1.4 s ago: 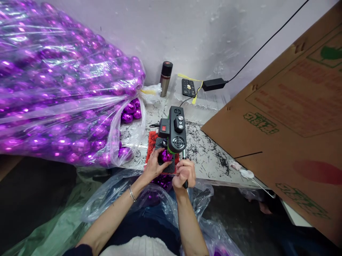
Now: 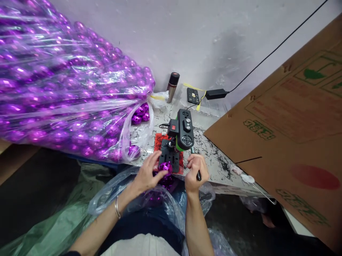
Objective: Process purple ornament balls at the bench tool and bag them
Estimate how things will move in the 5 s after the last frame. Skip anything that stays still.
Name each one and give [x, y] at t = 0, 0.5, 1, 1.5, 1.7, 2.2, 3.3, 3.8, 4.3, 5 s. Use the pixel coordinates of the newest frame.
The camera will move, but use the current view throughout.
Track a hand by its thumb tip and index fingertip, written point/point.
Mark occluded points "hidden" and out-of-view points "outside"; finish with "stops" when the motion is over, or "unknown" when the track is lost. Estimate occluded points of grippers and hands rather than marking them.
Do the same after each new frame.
drill press lever handle: [198, 172] [194, 173] [195, 174] [194, 173] [194, 174] [194, 175] [193, 177] [189, 179] [188, 177] [195, 174]
purple ornament ball: [166, 169] [151, 190] stops
purple ornament ball: hidden hidden [138, 132] [159, 157] [159, 155] [165, 154] [171, 156] stops
left hand: [164, 168]/[161, 151] [144, 118]/[139, 117] [138, 128]/[140, 126] [163, 157]/[160, 150] [163, 154]/[160, 150] [170, 153]/[164, 148] [173, 160]/[170, 149] stops
right hand: [197, 159]/[187, 167] [194, 162]/[184, 171] [195, 161]/[185, 170] [195, 161]/[186, 170] [195, 161]/[186, 170] [195, 160]/[185, 169] [194, 162]/[184, 169] [191, 167]/[181, 170] [189, 168]/[181, 171] [196, 160]/[186, 168]

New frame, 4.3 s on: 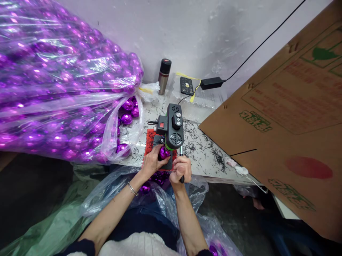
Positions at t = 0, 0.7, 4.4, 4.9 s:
drill press lever handle: [182, 174] [188, 173] [189, 167] [189, 167]
purple ornament ball: hidden hidden [129, 124] [151, 163]
left hand: [168, 156]/[163, 146] [168, 156]/[165, 145] [129, 120]/[130, 115] [149, 162]/[153, 157]
right hand: [181, 167]/[172, 170] [187, 159]/[177, 168] unknown

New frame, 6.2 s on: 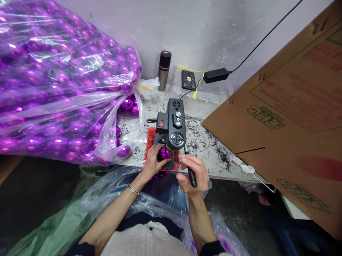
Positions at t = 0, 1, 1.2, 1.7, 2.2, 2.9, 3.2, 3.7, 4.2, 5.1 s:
drill press lever handle: [191, 173] [183, 175] [183, 175] [194, 174] [186, 176] [193, 174] [192, 175] [191, 175] [184, 175] [183, 175]
purple ornament ball: [165, 152] [164, 153] [164, 154] [162, 160] [157, 175] hidden hidden hidden hidden hidden
purple ornament ball: hidden hidden hidden hidden [132, 108] [151, 148] [159, 152] [166, 154] stops
left hand: [169, 158]/[164, 146] [171, 158]/[165, 146] [171, 159]/[166, 146] [166, 167]/[162, 153] [132, 110]/[133, 97] [155, 149]/[153, 140] [163, 156]/[158, 143] [168, 158]/[166, 146] [170, 159]/[165, 146] [171, 159]/[166, 146]
right hand: [177, 174]/[180, 160] [184, 170]/[175, 172] [184, 170]/[174, 172] [190, 158]/[180, 169] [185, 163]/[176, 173] [189, 157]/[180, 168] [187, 159]/[178, 170] [186, 160]/[178, 170] [183, 168]/[173, 171] [184, 170]/[174, 172]

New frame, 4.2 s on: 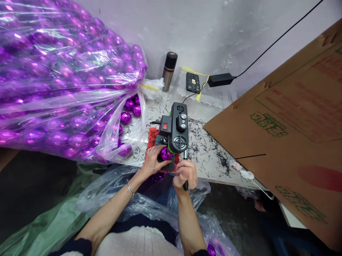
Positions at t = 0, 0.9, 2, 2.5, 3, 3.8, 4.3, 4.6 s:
drill press lever handle: [185, 178] [185, 178] [188, 178] [187, 179] [197, 177] [193, 179] [185, 178] [185, 178]
purple ornament ball: [166, 154] [167, 154] [158, 179] hidden hidden hidden hidden hidden
purple ornament ball: [126, 118] [126, 118] [126, 118] [128, 117] [156, 154] [165, 154] stops
left hand: [170, 160]/[166, 147] [171, 161]/[167, 147] [138, 139]/[141, 130] [134, 118]/[131, 112] [160, 157]/[156, 146] [170, 159]/[167, 146] stops
right hand: [185, 171]/[175, 173] [186, 173]/[175, 174] [188, 167]/[177, 175] [187, 167]/[176, 174] [194, 160]/[182, 173] [190, 164]/[180, 174] [186, 171]/[174, 173] [186, 172]/[174, 174]

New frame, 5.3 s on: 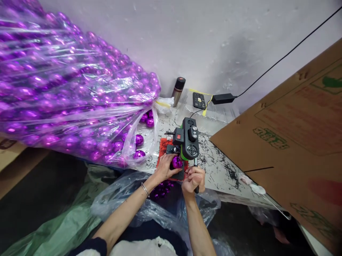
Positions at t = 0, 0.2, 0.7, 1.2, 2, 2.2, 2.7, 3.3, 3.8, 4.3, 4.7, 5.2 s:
purple ornament ball: [177, 163] [176, 163] [164, 180] hidden hidden hidden hidden hidden hidden hidden hidden hidden
purple ornament ball: hidden hidden hidden [150, 120] [168, 161] [174, 160] [177, 161] [178, 163] [178, 163] [177, 163] [176, 174] hidden
left hand: [181, 170]/[177, 156] [181, 168]/[178, 155] [169, 176]/[165, 157] [155, 125]/[153, 118] [172, 162]/[165, 153] [175, 165]/[170, 154] [177, 165]/[173, 155] [178, 167]/[175, 155] [179, 167]/[175, 155] [180, 169]/[176, 156] [151, 154]/[152, 146] [148, 139]/[144, 132]
right hand: [197, 177]/[187, 179] [194, 176]/[185, 179] [202, 168]/[192, 177] [198, 170]/[188, 178] [200, 169]/[191, 177] [199, 170]/[190, 178] [200, 170]/[191, 178] [197, 175]/[186, 178] [196, 176]/[185, 178] [201, 174]/[190, 180] [200, 171]/[190, 179] [198, 172]/[189, 179]

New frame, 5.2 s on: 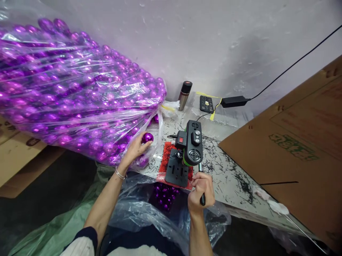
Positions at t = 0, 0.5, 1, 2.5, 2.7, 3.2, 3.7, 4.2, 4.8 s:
drill press lever handle: [202, 194] [211, 191] [208, 193] [199, 193] [196, 192] [209, 192] [204, 192] [206, 193] [211, 189]
purple ornament ball: [148, 139] [167, 160] [176, 167] [180, 169] [180, 168] [174, 183] hidden hidden hidden
purple ornament ball: [142, 161] [142, 161] [142, 161] [142, 161] [142, 161] [142, 161] [142, 159] [154, 157] [175, 166]
left hand: [152, 142]/[149, 135] [170, 161]/[168, 156] [177, 173]/[174, 160] [182, 175]/[179, 161] [182, 175]/[179, 161] [176, 189]/[173, 169] [146, 161]/[144, 158] [150, 152]/[155, 147] [177, 173]/[173, 159]
right hand: [201, 180]/[191, 187] [208, 173]/[197, 184] [206, 175]/[195, 185] [199, 186]/[188, 188] [198, 186]/[187, 187] [209, 174]/[196, 184] [204, 178]/[192, 187] [206, 177]/[193, 186] [210, 172]/[198, 183]

